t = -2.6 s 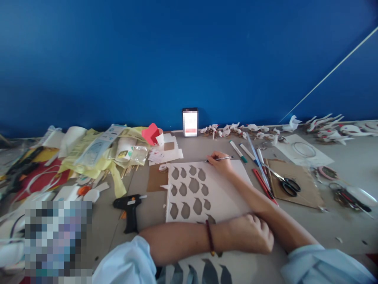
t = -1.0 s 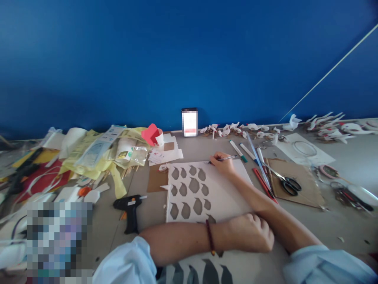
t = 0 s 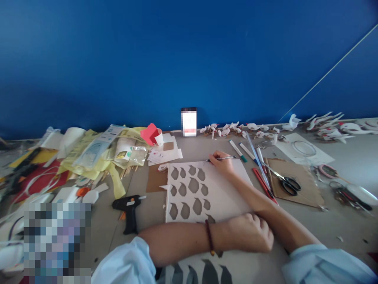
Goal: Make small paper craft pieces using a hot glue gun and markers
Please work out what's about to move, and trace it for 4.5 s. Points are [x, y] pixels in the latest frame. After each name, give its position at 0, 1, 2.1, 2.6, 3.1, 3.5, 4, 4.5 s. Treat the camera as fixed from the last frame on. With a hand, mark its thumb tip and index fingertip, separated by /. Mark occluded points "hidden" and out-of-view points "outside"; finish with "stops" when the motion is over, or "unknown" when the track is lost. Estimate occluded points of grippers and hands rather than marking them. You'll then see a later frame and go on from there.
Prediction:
black and silver pen: [221, 159] [219, 159] [217, 161] [217, 162] [227, 153] [211, 149] stops
right hand: [211, 156]/[214, 162] [207, 157]/[211, 162] [205, 159]/[209, 163] [204, 161]/[207, 164] [212, 151]/[213, 157] [198, 151]/[205, 157] [197, 154]/[204, 160] [200, 154]/[205, 159]

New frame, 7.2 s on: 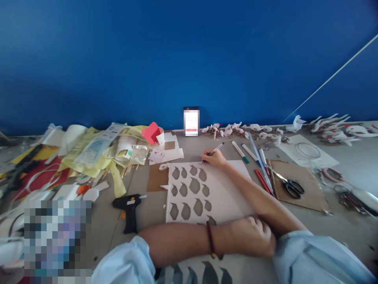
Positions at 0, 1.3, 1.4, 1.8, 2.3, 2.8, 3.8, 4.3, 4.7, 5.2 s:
black and silver pen: [214, 151] [214, 152] [214, 152] [214, 152] [215, 151] [226, 147] [263, 157] [242, 222] [242, 230] [237, 256]
left hand: [265, 233]/[261, 237] [266, 234]/[261, 236] [266, 235]/[261, 236] [266, 234]/[262, 237] [266, 234]/[262, 236] [265, 235]/[261, 231] [195, 205]/[192, 195] [199, 221]/[197, 216] [202, 227]/[202, 221] [202, 244]/[204, 245]
right hand: [201, 156]/[205, 161] [205, 156]/[207, 160] [204, 157]/[207, 161] [205, 157]/[208, 161] [206, 156]/[210, 160] [214, 143]/[216, 149] [235, 147]/[230, 148] [225, 206]/[231, 212] [225, 213]/[227, 217] [222, 228]/[228, 254]

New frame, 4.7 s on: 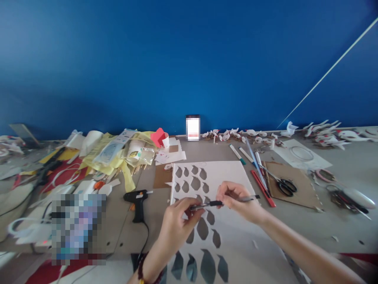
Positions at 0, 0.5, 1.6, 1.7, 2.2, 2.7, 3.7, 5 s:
black and silver pen: [227, 201] [223, 219] [208, 152] [207, 152] stops
white foam sheet with bird-shaped holes: [217, 213] [217, 213] [217, 211] [217, 210] [217, 210] [216, 210] [222, 207] [214, 198]
small white bird cutout: [168, 167] [168, 167] [168, 167] [168, 167] [168, 167] [170, 164] [164, 158] [226, 143]
left hand: [200, 210]/[200, 207] [200, 222]/[201, 223] [188, 239]/[195, 223] [188, 237]/[195, 221] [194, 249]/[196, 222] [197, 259]/[206, 249] [206, 274]/[210, 241] [196, 259]/[202, 229]
right hand: [219, 197]/[221, 202] [215, 208]/[221, 232] [211, 157]/[206, 151] [210, 155]/[204, 151] [183, 162]/[181, 159] [167, 164]/[166, 166] [165, 157]/[165, 158] [228, 144]/[224, 142]

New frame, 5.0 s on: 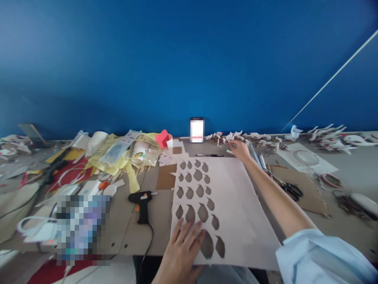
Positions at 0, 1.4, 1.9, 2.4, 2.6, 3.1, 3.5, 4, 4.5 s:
white foam sheet with bird-shaped holes: [218, 201] [222, 203] [221, 202] [218, 196] [216, 192] stops
red craft knife: hidden [267, 177] [241, 168] [232, 148] [228, 140] [220, 151] [214, 157] [222, 149] [220, 150]
left hand: [201, 263]/[207, 232] [202, 227]/[205, 204] [225, 182]/[220, 169] [221, 176]/[218, 168] [219, 175]/[218, 167] [220, 177]/[216, 171] [219, 174]/[215, 170] [220, 176]/[215, 169] [221, 176]/[215, 168]
right hand: [232, 146]/[228, 144] [265, 186]/[263, 180] [236, 169]/[237, 173] [234, 150]/[228, 148] [227, 148]/[227, 144] [215, 151]/[212, 151] [205, 159]/[199, 155] [214, 153]/[212, 155] [213, 156]/[211, 157]

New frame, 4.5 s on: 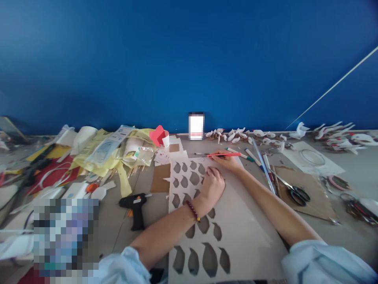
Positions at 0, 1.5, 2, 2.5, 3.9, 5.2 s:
red craft knife: [225, 155] [223, 156] [224, 155] [227, 154] [219, 172] [216, 174]
left hand: [222, 178]/[215, 169] [219, 179]/[216, 168] [219, 180]/[216, 169] [220, 179]/[215, 169] [227, 192]/[217, 180] [239, 205]/[223, 185]
right hand: [213, 156]/[211, 157] [212, 158]/[208, 157] [213, 158]/[210, 158] [215, 157]/[212, 157] [212, 167]/[207, 162] [209, 172]/[205, 165]

